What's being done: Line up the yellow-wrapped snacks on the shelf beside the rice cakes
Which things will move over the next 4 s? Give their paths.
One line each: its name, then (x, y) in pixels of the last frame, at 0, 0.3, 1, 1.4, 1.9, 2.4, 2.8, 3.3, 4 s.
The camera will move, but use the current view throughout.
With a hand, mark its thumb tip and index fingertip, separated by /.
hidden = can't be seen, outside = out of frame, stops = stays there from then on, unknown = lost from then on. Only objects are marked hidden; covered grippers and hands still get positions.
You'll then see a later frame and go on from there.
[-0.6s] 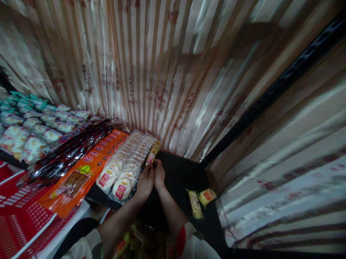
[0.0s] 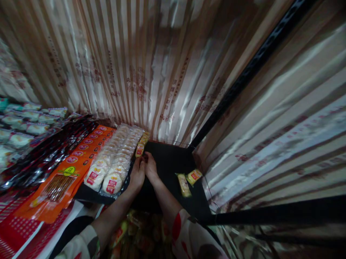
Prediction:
yellow-wrapped snack: (184, 185) (179, 189) (165, 198) (162, 202) (156, 196) (146, 170) (139, 158) (138, 155) (137, 154)
left hand: (142, 162)/(141, 157) (153, 179)/(153, 172) (157, 211)/(162, 191) (155, 207)/(156, 196) (152, 198)/(154, 183) (142, 185)/(144, 171) (142, 175)/(140, 163) (139, 172)/(137, 163) (140, 176)/(142, 168)
right hand: (144, 159)/(144, 154) (175, 184)/(176, 176) (173, 211)/(168, 203) (174, 204)/(169, 208) (164, 199)/(163, 186) (147, 178)/(145, 175) (140, 161)/(139, 158) (140, 159)/(142, 151) (181, 175)/(182, 169)

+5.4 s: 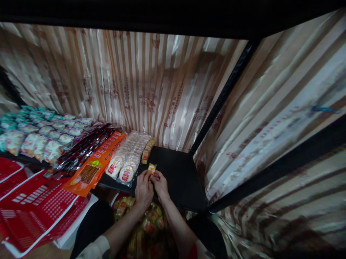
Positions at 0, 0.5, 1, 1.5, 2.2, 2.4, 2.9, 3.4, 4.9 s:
yellow-wrapped snack: (151, 170) (146, 162) (146, 160) (144, 160) (144, 159) (144, 158) (144, 159) (144, 160) (144, 157)
left hand: (148, 183)/(151, 173) (145, 176)/(147, 165) (146, 174)/(147, 164) (146, 174)/(148, 164) (145, 174)/(147, 163) (147, 174)/(148, 162) (147, 176)/(148, 162) (146, 176)/(148, 164) (141, 229)/(145, 220)
right hand: (152, 176)/(152, 172) (148, 165)/(147, 161) (148, 163)/(149, 158) (149, 163)/(149, 158) (150, 152)/(151, 150) (148, 152)/(149, 149) (149, 149)/(152, 147) (153, 147)/(155, 145) (154, 228)/(151, 217)

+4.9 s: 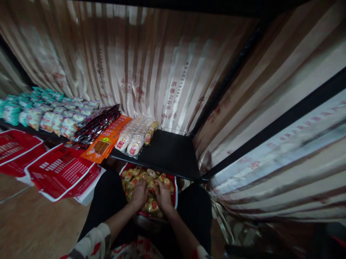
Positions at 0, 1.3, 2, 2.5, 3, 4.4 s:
left hand: (146, 189)/(149, 184) (147, 161)/(149, 151) (146, 155)/(147, 145) (147, 154)/(147, 145) (146, 154)/(147, 145) (142, 179)/(145, 173)
right hand: (156, 189)/(154, 182) (151, 147)/(152, 144) (149, 143)/(150, 140) (149, 144)/(149, 142) (149, 144)/(150, 141) (155, 183)/(154, 183)

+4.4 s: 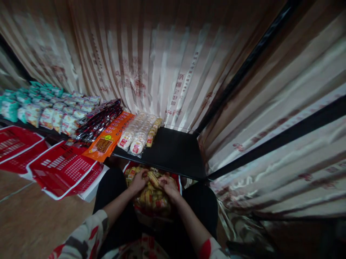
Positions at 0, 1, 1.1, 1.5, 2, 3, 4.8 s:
yellow-wrapped snack: (154, 179) (155, 164) (155, 160) (151, 145) stops
left hand: (146, 179)/(149, 172) (152, 161)/(152, 156) (150, 160)/(151, 153) (149, 161)/(153, 153) (148, 159)/(151, 150) (150, 155)/(152, 146) outside
right hand: (159, 182)/(158, 182) (156, 164)/(155, 160) (156, 158)/(155, 155) (153, 146)/(153, 144) (152, 146)/(155, 141) (153, 146)/(152, 146) (162, 189)/(159, 185)

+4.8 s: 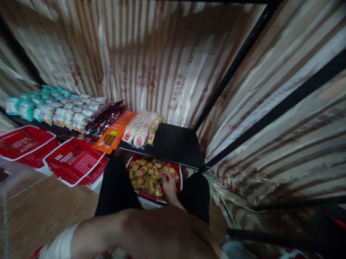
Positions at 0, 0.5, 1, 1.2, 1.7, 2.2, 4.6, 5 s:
yellow-wrapped snack: hidden hidden (148, 178) (153, 174) (170, 146) (169, 129) (165, 123) (165, 123)
left hand: outside (143, 174)/(143, 170) (144, 174)/(151, 168) (151, 168)/(161, 164) (168, 142)/(168, 134) (171, 127)/(170, 126) (150, 171)/(150, 169) unknown
right hand: (164, 176)/(162, 174) (157, 175)/(154, 174) (155, 172)/(152, 167) (158, 170)/(154, 164) (173, 143)/(172, 142) (171, 128)/(171, 129) (157, 171)/(154, 167) unknown

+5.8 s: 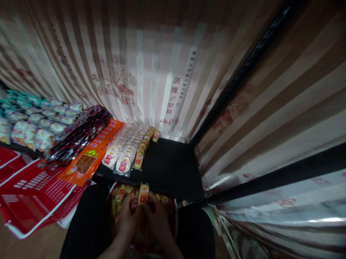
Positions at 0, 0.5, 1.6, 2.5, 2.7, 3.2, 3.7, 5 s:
yellow-wrapped snack: (143, 194) (158, 156) (156, 135) (156, 135) (155, 135) stops
left hand: (142, 203)/(139, 200) (155, 169)/(156, 162) (157, 143)/(156, 139) (157, 145)/(154, 140) (157, 145)/(155, 139) (158, 145)/(157, 140) (165, 158)/(168, 153) (131, 194)/(134, 187)
right hand: (145, 204)/(144, 195) (159, 161)/(160, 157) (157, 137)/(159, 135) (157, 138)/(159, 137) (156, 138)/(158, 139) (157, 139)/(157, 139) (166, 154)/(165, 151) (140, 197)/(134, 190)

